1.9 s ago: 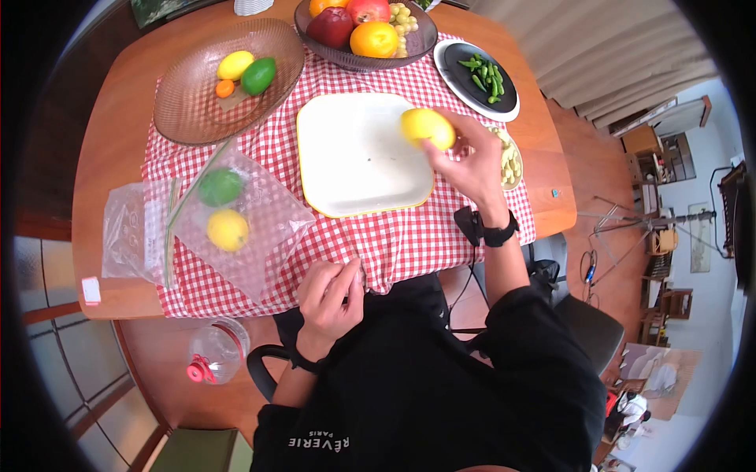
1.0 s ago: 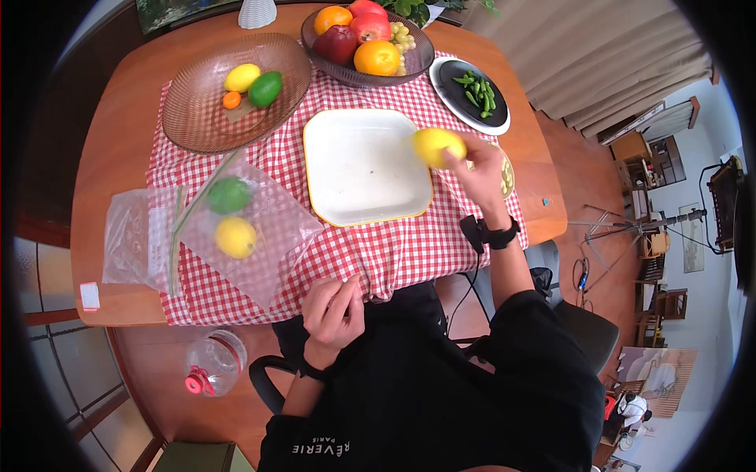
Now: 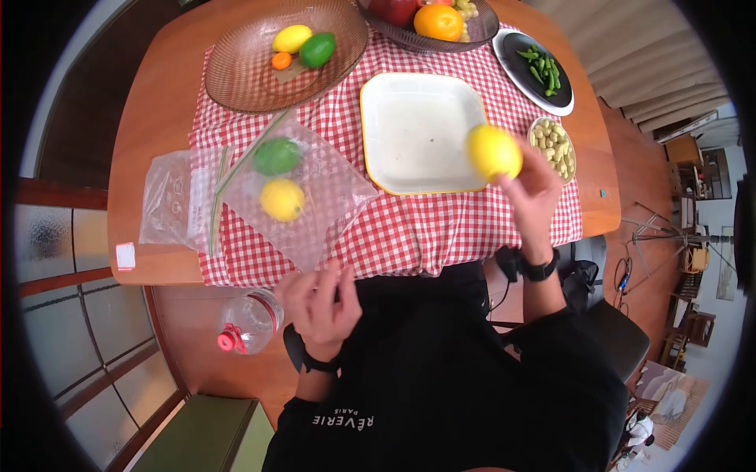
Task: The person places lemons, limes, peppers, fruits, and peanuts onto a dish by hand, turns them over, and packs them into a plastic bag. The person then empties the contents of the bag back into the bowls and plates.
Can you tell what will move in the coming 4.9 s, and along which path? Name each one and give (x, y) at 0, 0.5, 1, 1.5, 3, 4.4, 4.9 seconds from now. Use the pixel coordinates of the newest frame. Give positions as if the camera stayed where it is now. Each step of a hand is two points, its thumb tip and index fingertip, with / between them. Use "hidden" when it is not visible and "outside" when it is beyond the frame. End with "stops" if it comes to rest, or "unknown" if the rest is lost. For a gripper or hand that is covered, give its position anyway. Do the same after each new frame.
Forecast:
yellow lemon: (494, 153) (330, 187) (308, 179) stops
yellow lemon: (292, 39) (292, 39) (292, 39) (292, 39) (299, 35) (250, 39) (274, 20)
green lime: (317, 50) (317, 50) (317, 50) (317, 50) (322, 48) (277, 40) (308, 37)
clear zip bag with fruit: (293, 189) (297, 181) (294, 184) (296, 179) (274, 188) stops
left hand: (340, 265)/(335, 261) (318, 241)/(315, 238) (322, 244)/(319, 243) (333, 239)/(330, 236) (314, 55)/(301, 34) (264, 64)/(255, 35) (297, 57)/(294, 21)
right hand: (487, 177)/(500, 138) (343, 201)/(331, 191) (328, 207)/(318, 188) (373, 227)/(354, 212) (504, 92)/(489, 78) stops

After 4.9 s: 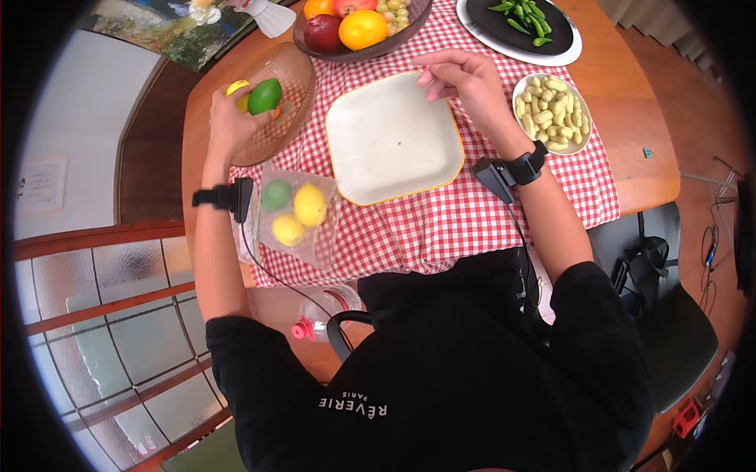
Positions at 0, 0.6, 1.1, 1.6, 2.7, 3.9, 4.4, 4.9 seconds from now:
yellow lemon: (239, 93) (377, 121) (364, 109) stops
green lime: (265, 97) (404, 149) (391, 140) (380, 149) (393, 143) stops
left hand: (266, 113)/(252, 86) (395, 172)/(397, 129) (372, 158)/(370, 127) (377, 169)/(378, 130) (385, 165)/(387, 125) (384, 164)/(382, 130) stops
right hand: (437, 67)/(415, 63) (413, 116)/(405, 105) (410, 142)/(399, 123) (394, 150)/(383, 132) (405, 151)/(403, 127) (412, 157)/(397, 122) (409, 159)/(386, 117) (402, 157)/(382, 121)

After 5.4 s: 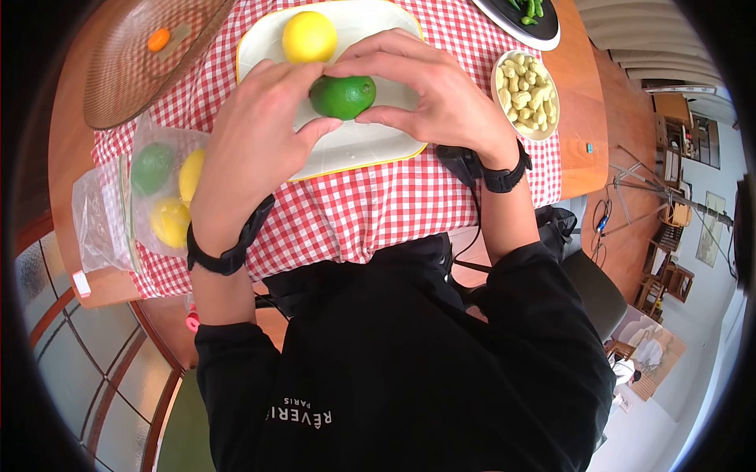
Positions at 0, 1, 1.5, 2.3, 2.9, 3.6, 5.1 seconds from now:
green lime: (343, 94) (343, 105) (343, 102) (338, 92) (350, 83) (349, 88) (364, 97)
left hand: (326, 122)/(327, 67) (330, 126)/(360, 62) (339, 134)/(355, 61) (335, 120)/(349, 65) (329, 116)/(339, 64) (344, 117)/(356, 67) (343, 126)/(359, 70)
right hand: (358, 118)/(333, 66) (349, 111)/(367, 76) (365, 112)/(362, 74) (355, 103)/(372, 79) (380, 78)/(382, 55) (382, 86)/(378, 69) (384, 103)/(401, 86)

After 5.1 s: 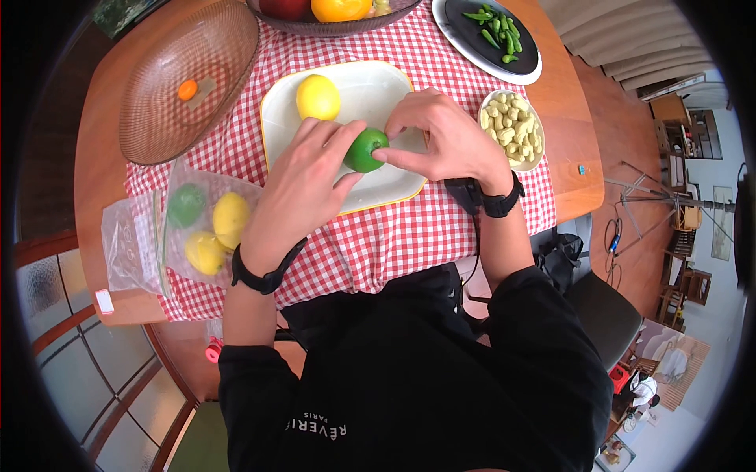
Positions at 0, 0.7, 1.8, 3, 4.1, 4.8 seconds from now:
green lime: (366, 150) (367, 151) (382, 142) (403, 133) (212, 258) (212, 258)
left hand: (351, 174)/(361, 127) (355, 175)/(352, 134) (331, 225)/(322, 186) (245, 282)/(240, 296) (259, 299)/(257, 313) (253, 295)/(250, 308)
right hand: (382, 154)/(396, 138) (381, 164)/(370, 135) (396, 167)/(395, 117) (406, 148)/(427, 103) (236, 269)/(238, 244) (242, 259)/(253, 253)

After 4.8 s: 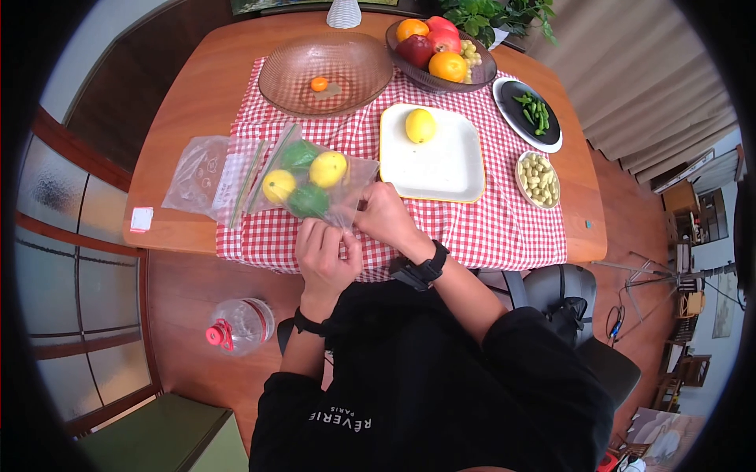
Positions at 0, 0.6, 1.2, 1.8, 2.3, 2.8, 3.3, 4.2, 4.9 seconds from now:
yellow lemon: (419, 126) (420, 124) (445, 153) (442, 170) (446, 162) (448, 167) (454, 167) (455, 170) (458, 164)
left hand: (344, 232)/(340, 238) (374, 256)/(367, 263) (428, 187)/(426, 175) (438, 191)/(439, 161) (438, 183)/(441, 147) (437, 182)/(435, 153) (452, 183)/(455, 152) (448, 185)/(463, 148) (440, 182)/(441, 156)
right hand: (339, 207)/(347, 209) (419, 136)/(428, 109) (449, 167)/(449, 136) (453, 167)/(454, 160) (460, 164)/(460, 154) (466, 165)/(459, 154) (465, 168)/(462, 155) (458, 177)/(463, 170) (463, 177)/(457, 155)

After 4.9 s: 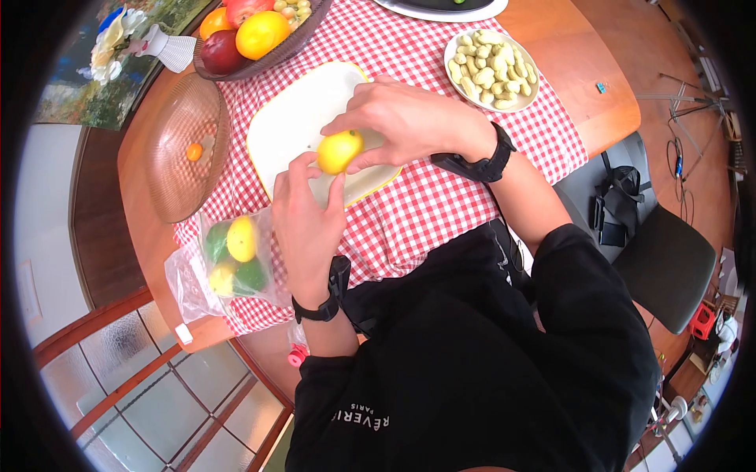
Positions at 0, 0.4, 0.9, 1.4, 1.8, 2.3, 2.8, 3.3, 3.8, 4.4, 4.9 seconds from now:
yellow lemon: (339, 151) (325, 131) (321, 108) (329, 125) (256, 258) stops
left hand: (337, 183)/(314, 157) (323, 233)/(307, 220) (266, 281)/(257, 282) (250, 283)/(240, 286) (268, 279)/(256, 282) (269, 278)/(255, 280) (264, 290)/(249, 288) (244, 325)/(235, 320) (235, 331)/(226, 326) (229, 350)/(218, 346) (225, 351)/(214, 348)
right hand: (359, 160)/(336, 135) (345, 140)/(320, 103) (348, 123)/(329, 78) (341, 158)/(342, 110) (279, 272)/(276, 255) (284, 265)/(284, 253) (290, 235)/(287, 209) (207, 170)/(212, 135) (193, 166)/(198, 140) (187, 162)/(184, 148) (192, 161)/(183, 146)

